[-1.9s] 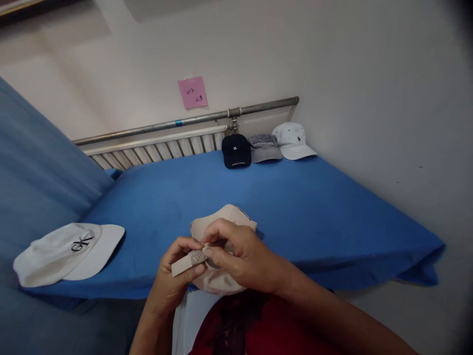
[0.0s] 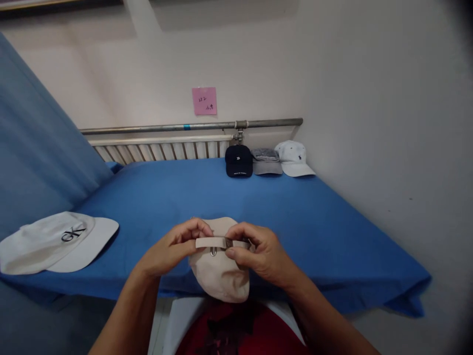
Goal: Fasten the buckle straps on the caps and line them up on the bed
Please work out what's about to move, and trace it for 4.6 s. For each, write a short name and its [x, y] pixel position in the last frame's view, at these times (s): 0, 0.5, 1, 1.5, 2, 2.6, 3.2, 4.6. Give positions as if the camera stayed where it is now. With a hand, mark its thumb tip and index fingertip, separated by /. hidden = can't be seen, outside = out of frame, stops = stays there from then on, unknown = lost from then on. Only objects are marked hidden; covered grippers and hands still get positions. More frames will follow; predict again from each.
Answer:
beige baseball cap: [220, 260] [219, 263] [222, 263] [224, 266] [225, 266] [232, 265] [230, 266] [229, 268]
left hand: [206, 241]/[210, 238] [220, 249]/[215, 258] [228, 260]/[223, 272] [214, 274]/[215, 276] [223, 278]/[234, 269] [225, 261]/[233, 242] [232, 262]/[228, 243] [233, 248]/[225, 238]
right hand: [229, 251]/[228, 245] [229, 258]/[225, 249] [230, 267]/[230, 256] [234, 258]/[237, 264] [228, 262]/[222, 263] [243, 252]/[241, 252] [250, 259]/[248, 264] [242, 259]/[242, 258]

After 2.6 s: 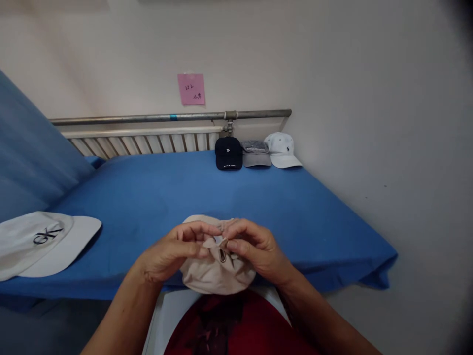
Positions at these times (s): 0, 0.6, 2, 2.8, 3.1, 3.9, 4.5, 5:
left hand: [210, 254]/[219, 234] [218, 254]/[214, 235] [219, 240]/[212, 230] [222, 240]/[212, 234] [218, 241]/[207, 235] [212, 243]/[202, 240] [217, 259]/[216, 255] [216, 239]/[211, 242]
right hand: [229, 243]/[226, 243] [235, 250]/[233, 255] [229, 250]/[228, 249] [225, 241]/[226, 247] [225, 241]/[223, 231] [219, 246]/[217, 238] [228, 242]/[221, 240] [227, 241]/[219, 237]

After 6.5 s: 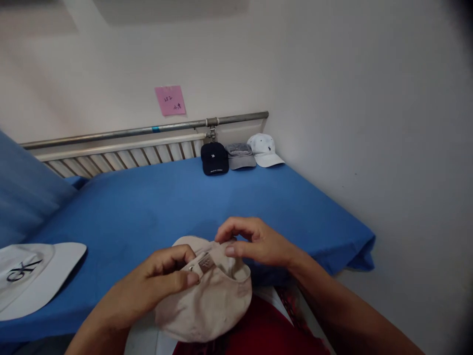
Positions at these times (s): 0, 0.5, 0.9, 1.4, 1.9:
beige baseball cap: [204, 290] [213, 279] [213, 281] [219, 280] [210, 286]
left hand: [200, 274]/[200, 279] [206, 276]/[208, 276] [211, 276]/[210, 262] [203, 264]/[203, 254] [215, 271]/[213, 277]
right hand: [225, 253]/[218, 244] [231, 241]/[229, 236] [218, 265]/[213, 262] [216, 267]/[214, 263] [216, 256]/[214, 251]

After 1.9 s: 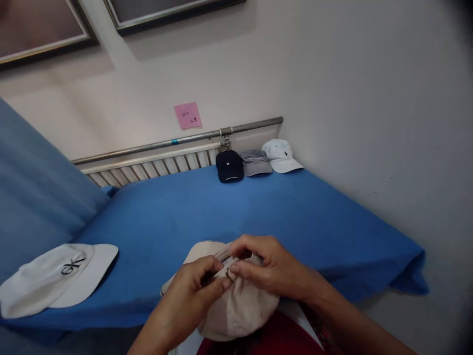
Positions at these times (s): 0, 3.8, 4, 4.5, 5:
beige baseball cap: [225, 294] [204, 199] stops
left hand: [230, 278]/[228, 285] [185, 200]/[189, 195] [183, 198]/[188, 192] [190, 200]/[192, 198] [189, 199]/[192, 195]
right hand: [231, 264]/[228, 259] [221, 193]/[220, 197] [224, 192]/[223, 195] [222, 187]/[219, 191] [225, 188]/[223, 190]

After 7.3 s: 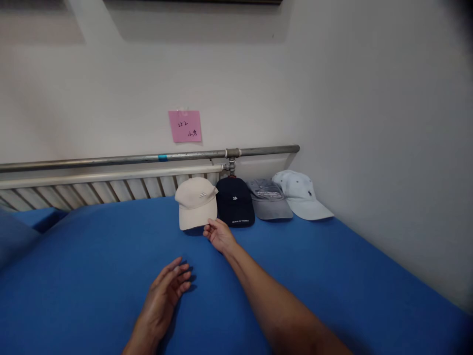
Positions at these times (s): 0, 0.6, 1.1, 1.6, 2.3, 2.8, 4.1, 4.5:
left hand: [181, 269]/[182, 259] [184, 269]/[185, 259] [186, 270]/[185, 260] [184, 272]/[184, 263] outside outside unknown
right hand: [210, 215]/[206, 215] [211, 216]/[207, 218] [210, 219]/[206, 220] [209, 274]/[207, 267] [200, 316]/[195, 314] [219, 348]/[212, 344] outside unknown

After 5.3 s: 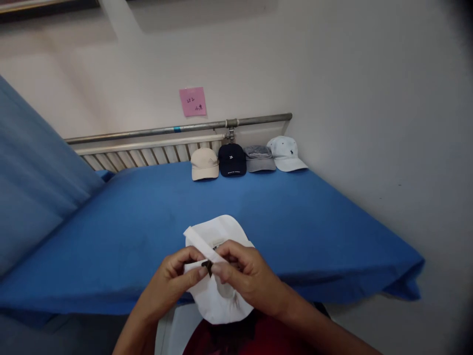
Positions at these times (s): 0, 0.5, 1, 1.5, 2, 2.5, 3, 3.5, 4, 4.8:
left hand: [205, 268]/[207, 266] [195, 260]/[195, 265] [188, 259]/[188, 266] [192, 261]/[193, 267] [197, 264]/[197, 269] [204, 263]/[201, 266] [208, 262]/[205, 266] [209, 261]/[206, 266] stops
right hand: [214, 263]/[216, 267] [220, 248]/[215, 250] [218, 255]/[221, 263] [220, 258]/[223, 266] [224, 268]/[217, 268] [225, 262]/[215, 266] [222, 264]/[221, 263] [223, 261]/[224, 263] stops

